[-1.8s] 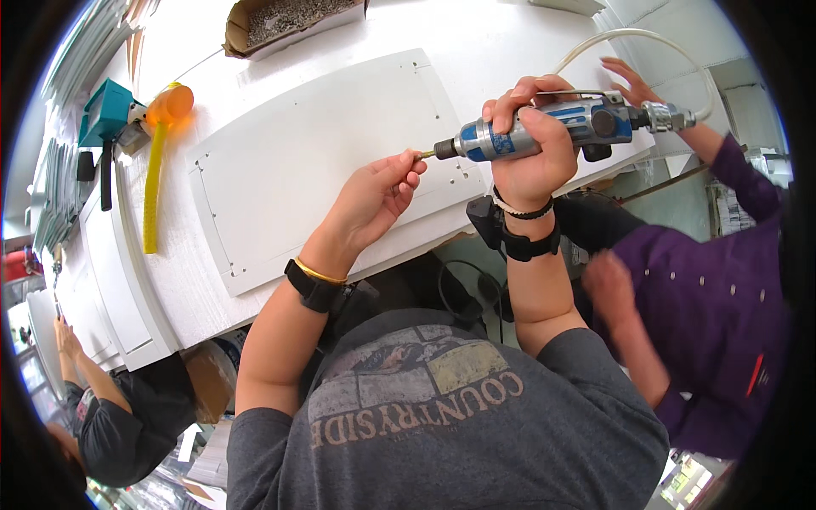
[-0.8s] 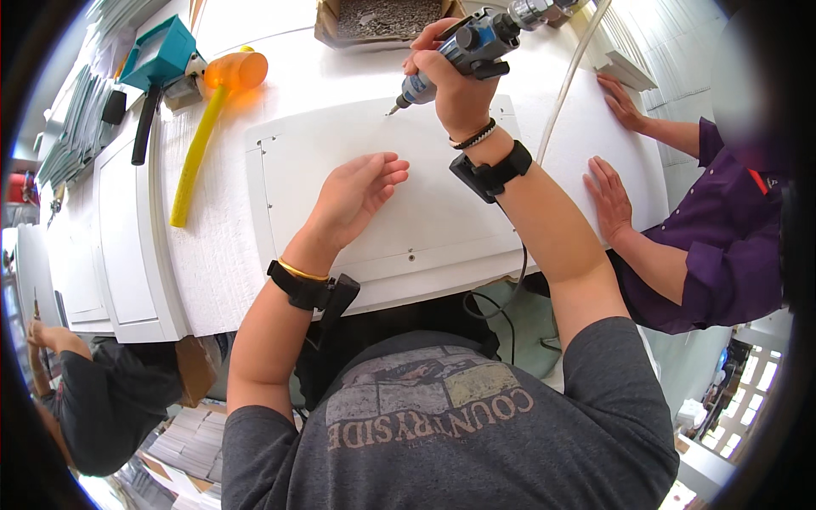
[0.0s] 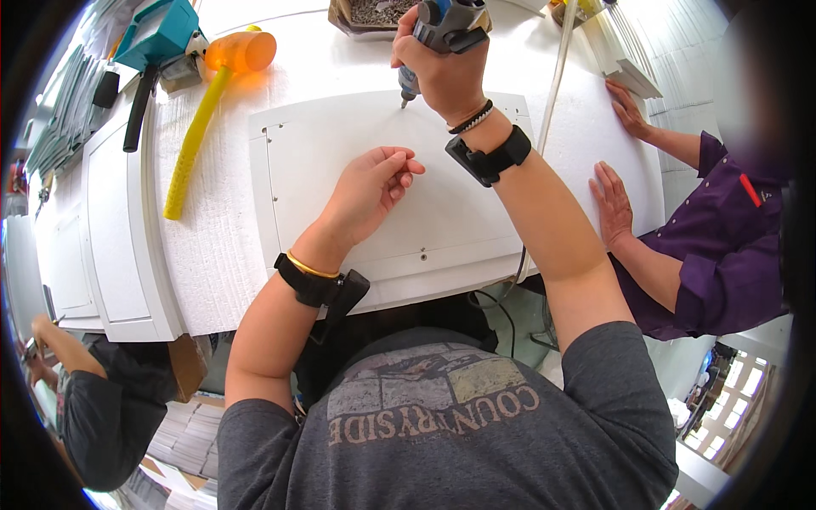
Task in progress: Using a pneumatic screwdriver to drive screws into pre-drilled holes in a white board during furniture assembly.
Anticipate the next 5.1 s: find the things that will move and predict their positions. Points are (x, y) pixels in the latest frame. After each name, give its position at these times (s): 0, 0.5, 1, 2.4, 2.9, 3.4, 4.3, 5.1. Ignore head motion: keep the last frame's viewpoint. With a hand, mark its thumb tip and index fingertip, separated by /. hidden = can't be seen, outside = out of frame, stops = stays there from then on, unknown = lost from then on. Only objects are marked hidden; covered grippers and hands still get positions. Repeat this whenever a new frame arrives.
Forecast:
blue and silver pneumatic screwdriver: (436, 36) (470, 37) (599, 120) (594, 86) (575, 70) (595, 90) (620, 147) (603, 102)
small metal screw: hidden hidden (433, 130) (512, 109) stops
small metal screw: hidden hidden hidden hidden hidden hidden (503, 144) (525, 121)
left hand: (401, 153)/(413, 155) (398, 132)/(407, 142) (426, 123)/(440, 141) (479, 157)/(491, 165) (481, 154)/(495, 171) (485, 146)/(493, 160) (492, 138)/(499, 145) (496, 225)/(491, 207)
right hand: (397, 37)/(400, 24) (443, 30)/(448, 17) (578, 102)/(583, 70) (567, 72)/(571, 62) (547, 60)/(550, 57) (581, 71)/(586, 63) (617, 134)/(624, 108) (582, 87)/(586, 77)

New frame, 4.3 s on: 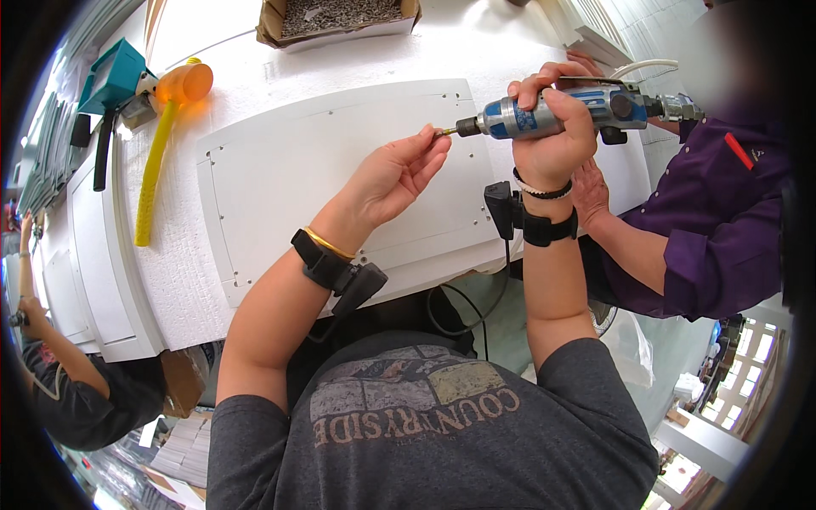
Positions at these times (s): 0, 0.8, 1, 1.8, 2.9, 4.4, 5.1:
blue and silver pneumatic screwdriver: (561, 112) (544, 69) (538, 65) (518, 46) (397, 324) (376, 323) (341, 343)
small metal screw: (437, 133) (457, 104) (454, 103) hidden hidden hidden hidden
left hand: (424, 128)/(433, 134) (438, 219)/(434, 200) (435, 220)/(432, 201) (371, 257)/(370, 231) (363, 368)/(373, 336) (347, 356)/(351, 333) (328, 366)/(322, 328)
right hand: (554, 98)/(560, 67) (515, 56)/(519, 44) (506, 53)/(510, 40) (490, 40)/(494, 31) (402, 386)/(385, 350) (459, 317)/(449, 300) (466, 192)/(471, 172)

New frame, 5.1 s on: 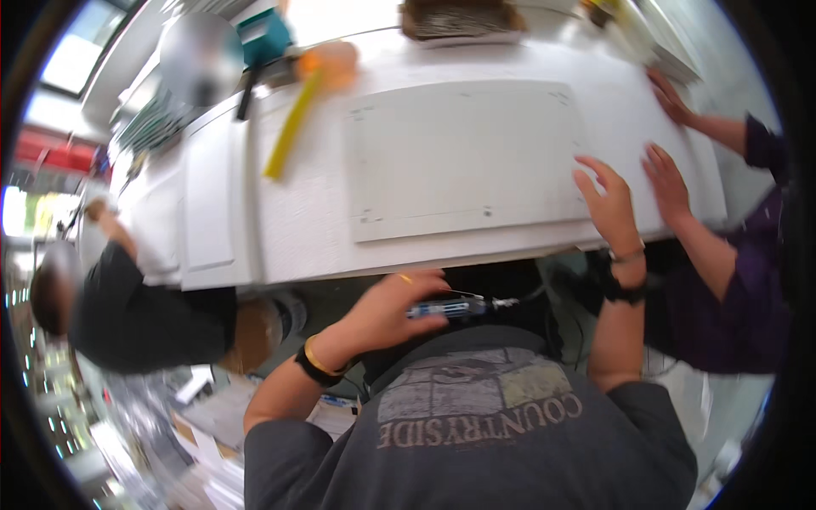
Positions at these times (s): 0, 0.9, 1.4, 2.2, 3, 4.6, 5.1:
white pre-drilled board: (465, 156) (483, 163) (484, 164) (459, 210) stops
left hand: (435, 318)/(440, 279) (388, 188)/(364, 167) (387, 170)/(369, 156) (440, 178)/(435, 151) (544, 247)/(536, 237) (514, 190)/(505, 180) (512, 160)/(519, 145)
right hand: (579, 177)/(583, 164) (620, 162)/(611, 154) (639, 186)/(635, 173) (618, 89)/(602, 74) (541, 48)/(534, 42) (523, 55)/(524, 45) (446, 79)/(436, 73)

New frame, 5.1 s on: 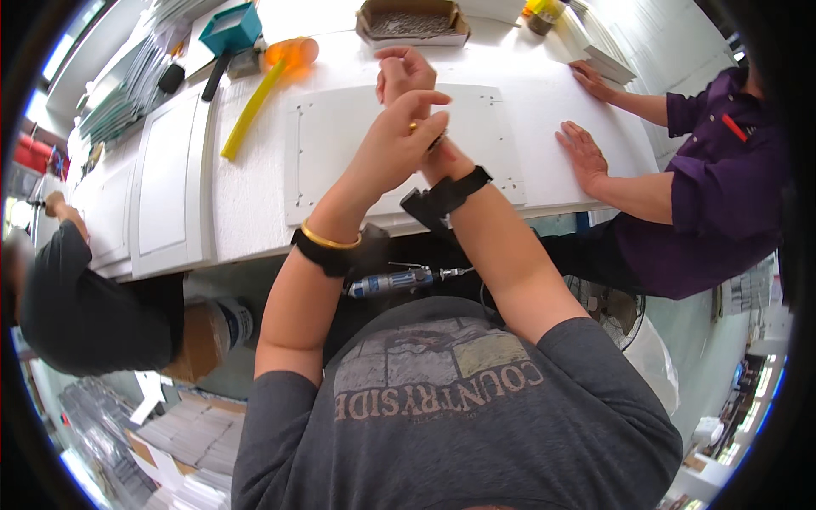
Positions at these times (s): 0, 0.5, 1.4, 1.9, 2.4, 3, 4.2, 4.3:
left hand: (443, 116)/(449, 107) (288, 49)/(294, 45) (282, 27)/(299, 25) (320, 60)/(321, 69) (263, 50)/(271, 61) (488, 180)/(474, 166) (310, 190)/(281, 179) (311, 187)/(282, 177)
right hand: (386, 61)/(378, 57) (305, 170)/(310, 138) (307, 230)/(290, 218) (294, 235)/(308, 247) (311, 248)/(311, 240) (496, 0)/outside (515, 139)/(518, 146) (515, 137)/(516, 144)

